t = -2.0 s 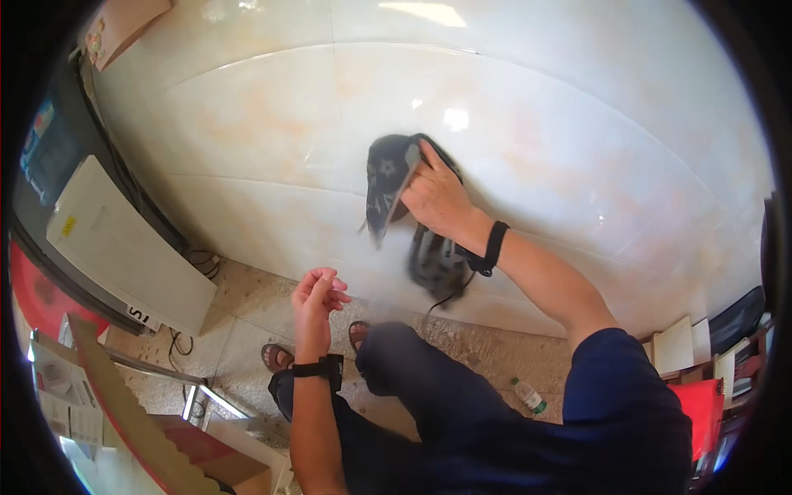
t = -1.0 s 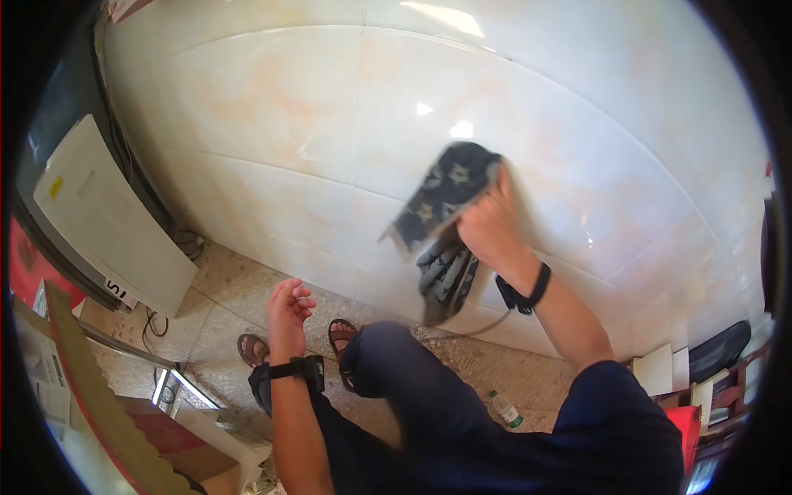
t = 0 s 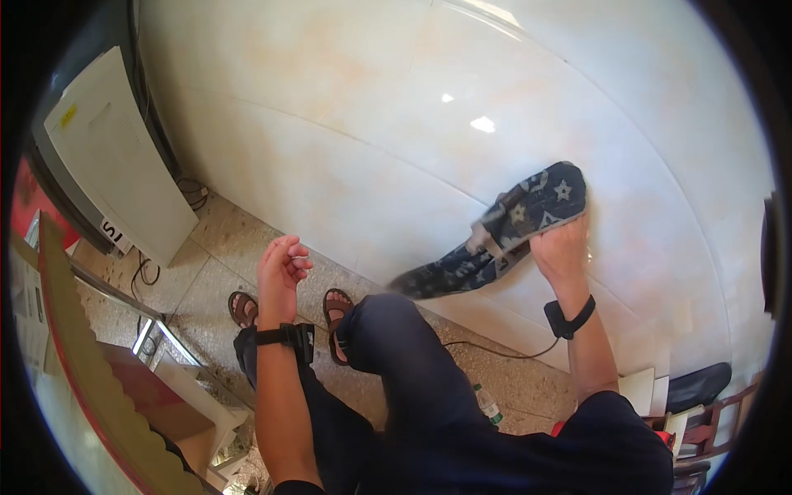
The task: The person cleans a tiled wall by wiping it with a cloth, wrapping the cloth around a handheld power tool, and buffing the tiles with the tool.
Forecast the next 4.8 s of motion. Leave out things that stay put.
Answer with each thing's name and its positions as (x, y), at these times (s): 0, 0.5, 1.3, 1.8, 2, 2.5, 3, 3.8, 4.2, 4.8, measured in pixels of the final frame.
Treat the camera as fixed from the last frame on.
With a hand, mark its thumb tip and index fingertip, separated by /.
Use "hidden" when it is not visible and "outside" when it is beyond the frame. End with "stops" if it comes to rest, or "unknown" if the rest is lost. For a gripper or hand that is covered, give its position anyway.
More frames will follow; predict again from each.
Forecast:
dark gray star-patterned cloth: (522, 217) (431, 172) (401, 204) (284, 212) (283, 233) (385, 205) (382, 219) (368, 214) (362, 204) (356, 198)
left hand: (286, 237)/(294, 236) (324, 229)/(334, 230) (321, 230)/(332, 230) (321, 227)/(331, 211) (293, 226)/(312, 214) (369, 187)/(379, 179) (387, 214)/(375, 203) (378, 214)/(375, 207) (382, 204)/(374, 196) (380, 184)/(363, 174)
right hand: (531, 211)/(540, 188) (447, 185)/(451, 186) (414, 206)/(413, 201) (295, 234)/(293, 228) (310, 277)/(308, 277) (451, 169)/(443, 163) (428, 197)/(424, 190) (409, 204)/(404, 198) (406, 206)/(401, 201) (403, 209)/(398, 204)

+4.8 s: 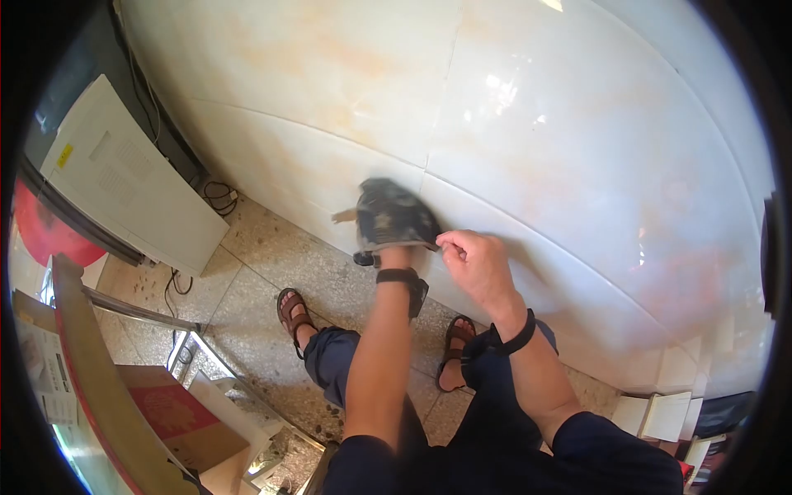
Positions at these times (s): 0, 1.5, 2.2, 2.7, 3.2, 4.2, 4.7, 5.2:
dark gray star-patterned cloth: (394, 217) (373, 202) (371, 233) (392, 233) (393, 230) (387, 245) (369, 202) (377, 256)
left hand: (421, 199)/(400, 186) (403, 199)/(384, 182) (384, 228)/(374, 226) (411, 216)/(403, 214) (408, 218)/(398, 213) (394, 235)/(385, 235) (403, 185)/(395, 179) (390, 259)/(383, 251)
right hand: (449, 242)/(443, 235) (424, 247)/(419, 242) (422, 250)/(420, 248) (434, 247)/(433, 248) (428, 245)/(430, 251) (428, 247)/(431, 248) (434, 253)/(436, 251) (419, 254)/(427, 260)

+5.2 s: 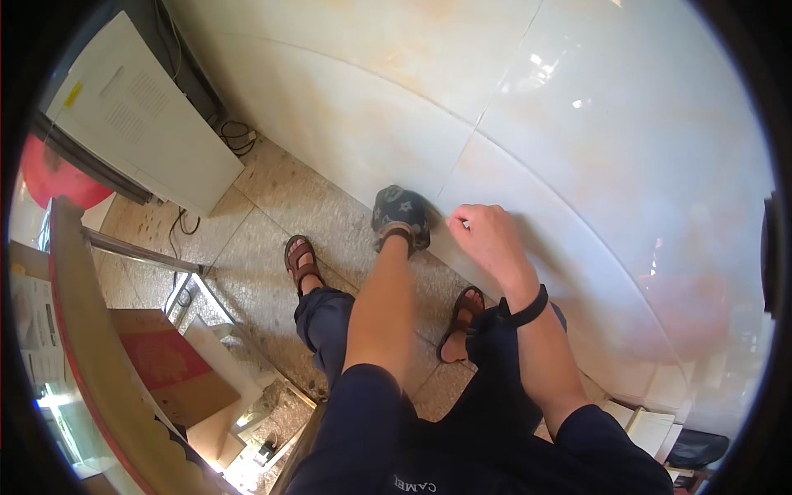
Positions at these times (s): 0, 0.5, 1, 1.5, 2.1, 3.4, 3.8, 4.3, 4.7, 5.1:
dark gray star-patterned cloth: (400, 213) (409, 234) (404, 266) (423, 189) (404, 164) (572, 161) (568, 155) (440, 159) (369, 158) (375, 160)
left hand: (414, 218)/(407, 208) (412, 246)/(417, 228) (410, 234)/(414, 222) (427, 246)/(418, 223) (361, 151)/(390, 133) (564, 155)/(591, 110) (567, 149)/(594, 104) (428, 137)/(409, 95) (350, 152)/(368, 145) (354, 149)/(357, 132)
right hand: (453, 217)/(459, 225) (411, 268)/(418, 206) (416, 230)/(415, 210) (462, 177)/(457, 150) (445, 220)/(456, 217) (460, 230)/(473, 194) (446, 239)/(456, 203) (450, 257)/(463, 245) (438, 253)/(450, 242) (424, 245)/(435, 233)

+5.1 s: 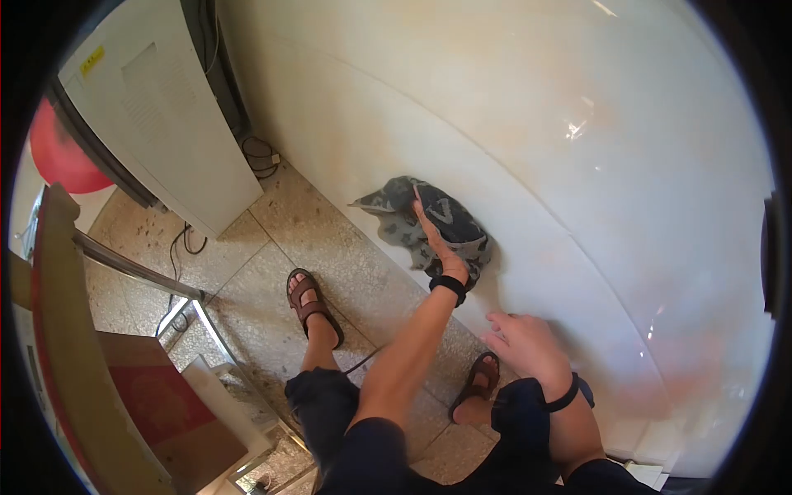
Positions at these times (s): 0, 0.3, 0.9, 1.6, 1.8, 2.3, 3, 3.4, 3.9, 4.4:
dark gray star-patterned cloth: (431, 226) (402, 202) (417, 225) (399, 193) (406, 150) (377, 190) (383, 165) (460, 201) (447, 185) (407, 158)
left hand: (412, 212)/(412, 190) (389, 192)/(393, 180) (410, 216)/(408, 204) (390, 185)/(388, 172) (407, 154)/(403, 138) (375, 176)/(377, 165) (403, 169)/(408, 157) (471, 206)/(491, 189) (455, 191)/(476, 178) (417, 150)/(428, 141)
right hand: (486, 334)/(494, 320) (463, 341)/(470, 324) (470, 355)/(476, 335) (470, 354)/(475, 333) (471, 351)/(474, 330) (462, 334)/(466, 314) (462, 324)/(472, 311) (455, 340)/(459, 318) (468, 351)/(474, 330) (481, 356)/(487, 339)

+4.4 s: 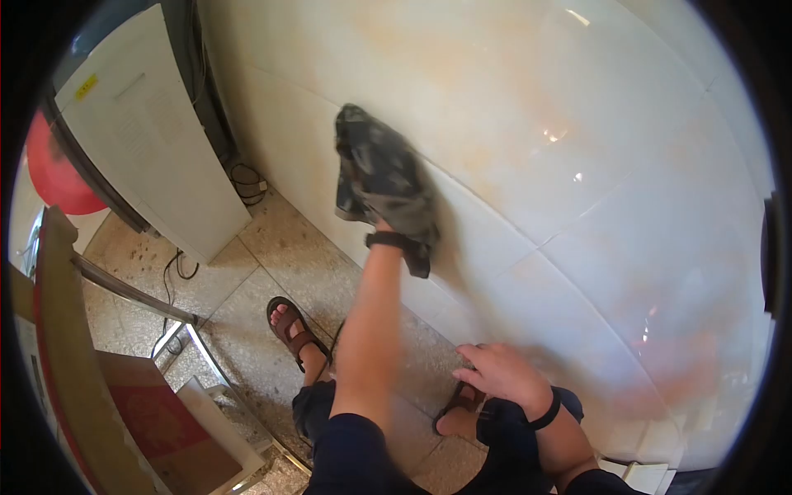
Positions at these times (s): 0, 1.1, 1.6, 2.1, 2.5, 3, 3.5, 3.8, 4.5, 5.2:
dark gray star-patterned cloth: (384, 182) (347, 142) (335, 130) (349, 164) (313, 169) (319, 169) (319, 180) (322, 184) (299, 135) (337, 188)
left hand: (392, 174)/(403, 164) (335, 113)/(338, 102) (315, 89)/(320, 81) (336, 144)/(338, 132) (306, 147)/(310, 139) (310, 149)/(315, 141) (310, 164)/(315, 155) (316, 181)/(321, 172) (298, 147)/(306, 141) (342, 194)/(352, 184)
right hand: (459, 370)/(465, 353) (441, 376)/(446, 355) (436, 359)/(441, 338) (429, 356)/(433, 339) (432, 346)/(438, 331) (423, 342)/(428, 329) unknown

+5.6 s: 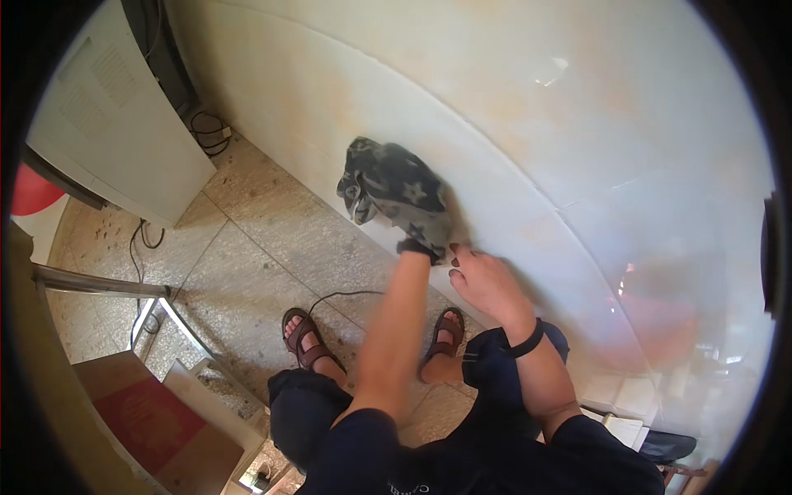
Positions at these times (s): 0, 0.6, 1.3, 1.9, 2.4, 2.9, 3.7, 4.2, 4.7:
dark gray star-patterned cloth: (396, 188) (420, 185) (480, 219) (423, 159) (403, 234) (421, 234) (394, 218) (456, 223) (441, 221)
left hand: (413, 178)/(425, 167) (438, 178)/(454, 168) (449, 219)/(447, 206) (446, 152)/(435, 130) (391, 229)/(400, 215) (438, 236)/(435, 218) (382, 214)/(389, 203) (471, 224)/(447, 209) (462, 226)/(448, 211)
right hand: (456, 269)/(458, 256) (466, 298)/(474, 281) (522, 241)/(514, 226) (508, 278)/(518, 231) (501, 265)/(501, 239) (502, 264)/(501, 244) (512, 266)/(508, 254) (535, 273)/(531, 264) (547, 279)/(544, 269)

